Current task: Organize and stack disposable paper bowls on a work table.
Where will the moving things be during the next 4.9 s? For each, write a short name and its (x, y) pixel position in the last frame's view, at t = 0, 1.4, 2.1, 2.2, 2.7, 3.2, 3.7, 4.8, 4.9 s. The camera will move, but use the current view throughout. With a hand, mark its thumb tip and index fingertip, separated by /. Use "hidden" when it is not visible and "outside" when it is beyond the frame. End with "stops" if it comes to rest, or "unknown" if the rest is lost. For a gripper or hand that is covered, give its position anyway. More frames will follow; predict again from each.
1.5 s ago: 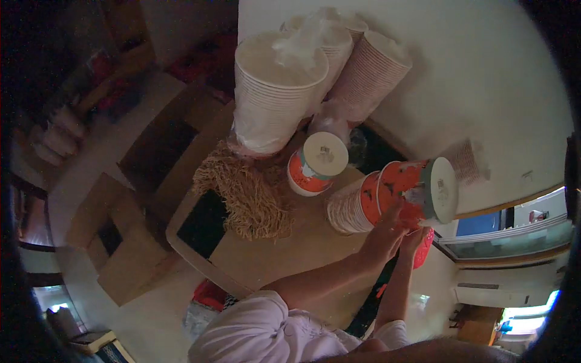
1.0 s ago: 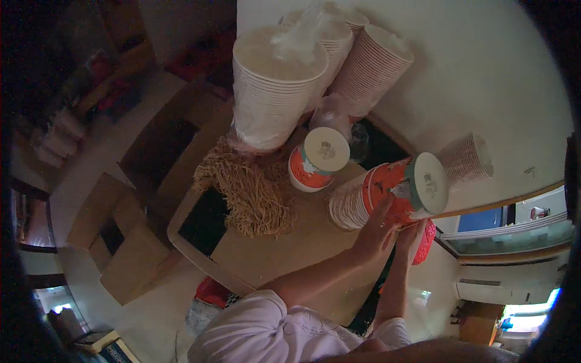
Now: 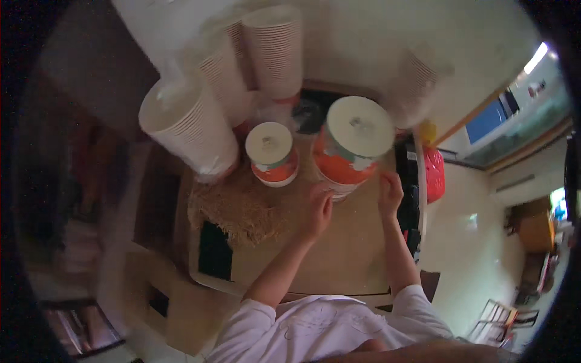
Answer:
left hand: (332, 200)/(333, 194) (331, 199)/(334, 191) (345, 161)/(346, 155) (346, 161)/(347, 155) (348, 163)/(347, 157) (350, 164)/(353, 153) (352, 170)/(357, 151) (264, 172)/(265, 173) (260, 173)/(261, 175)
right hand: (388, 179)/(387, 175) (371, 171)/(370, 169) (367, 148)/(365, 147) (369, 149)/(367, 148) (369, 146)/(366, 144) (369, 157)/(366, 157) (376, 166)/(376, 162) (301, 176)/(303, 179) (297, 178)/(299, 180)

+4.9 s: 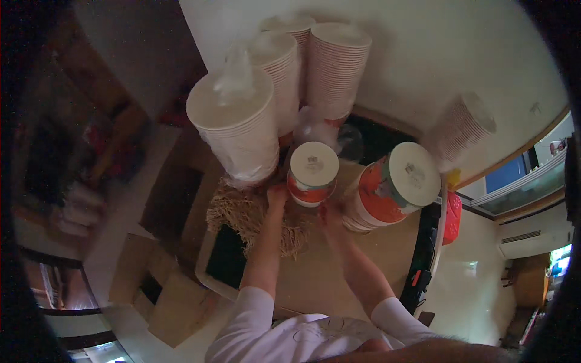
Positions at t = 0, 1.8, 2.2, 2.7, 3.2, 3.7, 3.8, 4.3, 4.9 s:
orange paper bowl with white inside: (312, 171) (315, 160) (305, 162) (308, 164) (301, 220) (325, 312) (330, 313) (334, 272) (328, 284)
orange paper bowl with white inside: hidden hidden hidden hidden (308, 166) (346, 287) (352, 287) (407, 266) (394, 259)
left hand: (283, 188)/(282, 190) (282, 182)/(284, 182) (281, 180)/(277, 176) (278, 170)/(279, 173) (268, 203)/(271, 195) (309, 282)/(314, 273) (314, 286)/(320, 276) (306, 283)/(311, 279) (300, 277)/(308, 269)
right hand: (322, 201)/(324, 203) (323, 194)/(323, 196) (323, 194)/(324, 197) (329, 194)/(328, 195) (336, 223)/(336, 216) (374, 281)/(367, 275) (381, 277)/(372, 275) (425, 276)/(421, 270) (410, 268)/(407, 267)

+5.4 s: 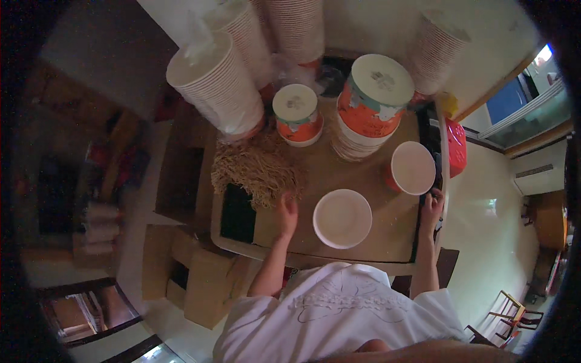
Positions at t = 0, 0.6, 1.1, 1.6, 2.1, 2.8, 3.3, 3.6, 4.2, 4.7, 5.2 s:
orange paper bowl with white inside: (342, 219) (357, 212) (360, 213) (360, 213) (360, 213) (360, 213) (364, 228) (360, 239) (360, 240) (361, 239) (365, 239)
strand of brown twine: hidden (281, 189) (333, 236) (367, 229) (361, 233) (354, 244) (333, 221) (333, 224) (335, 224) stops
left hand: (296, 201)/(294, 192) (283, 195)/(282, 196) (331, 254)/(331, 250) (315, 258)/(314, 258) (304, 261)/(302, 260) (312, 234)/(311, 229) (329, 221)/(329, 210) (330, 225)/(334, 215) (333, 221)/(337, 213) (332, 215)/(336, 210) (332, 219)/(334, 216)
right hand: (427, 194)/(429, 191) (384, 217)/(386, 207) (343, 226)/(334, 231) (403, 207)/(402, 205) (398, 206)/(399, 203) (416, 244)/(412, 236) (338, 220)/(336, 222) (338, 220)/(335, 219) (341, 219)/(337, 219) stops

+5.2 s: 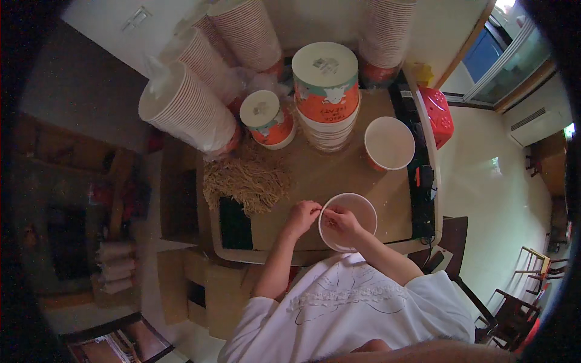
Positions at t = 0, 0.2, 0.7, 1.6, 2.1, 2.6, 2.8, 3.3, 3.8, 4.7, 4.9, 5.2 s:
strand of brown twine: (322, 211) (321, 212) (321, 215) (322, 219) (322, 222) (325, 222) (324, 223) (325, 224) (322, 212) stops
left hand: (319, 211)/(320, 208) (317, 210)/(317, 208) (314, 213)/(316, 207) (321, 217)/(318, 220) (317, 214)/(317, 226) (322, 220)/(322, 225) (322, 221)/(322, 225) (323, 224)/(322, 224) (312, 211)/(313, 208) (315, 215)/(319, 207) stops
right hand: (327, 211)/(326, 213) (326, 213)/(325, 214) (328, 217)/(325, 218) (326, 223)/(325, 224) (327, 222)/(327, 222) (328, 223)/(329, 224) (328, 225)/(329, 225) (329, 225)/(330, 225) (328, 217)/(327, 218) (326, 215)/(324, 216) stops

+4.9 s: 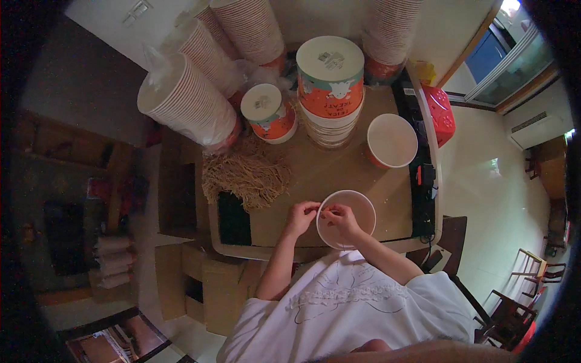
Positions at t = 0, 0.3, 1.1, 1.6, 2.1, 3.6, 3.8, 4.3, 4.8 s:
orange paper bowl with white inside: (346, 220) (346, 220) (352, 218) (361, 233) (364, 233) (354, 231) (354, 230) (347, 232) (349, 231)
strand of brown twine: (324, 211) (324, 211) (326, 197) (341, 199) (343, 203) (347, 196) (342, 201) stops
left hand: (316, 212)/(319, 204) (315, 212)/(319, 205) (321, 195)/(321, 195) (337, 197)/(336, 197) (343, 207)/(339, 201) (342, 199)/(342, 199) (336, 201)/(336, 200) (344, 201)/(344, 201) (347, 201)/(344, 200)
right hand: (326, 213)/(324, 213) (324, 213)/(323, 213) (330, 200)/(328, 194) (343, 205)/(342, 200) (351, 204)/(348, 203) (348, 195)/(350, 194) (350, 196)/(351, 194) (347, 193)/(347, 190) (348, 198)/(344, 193)

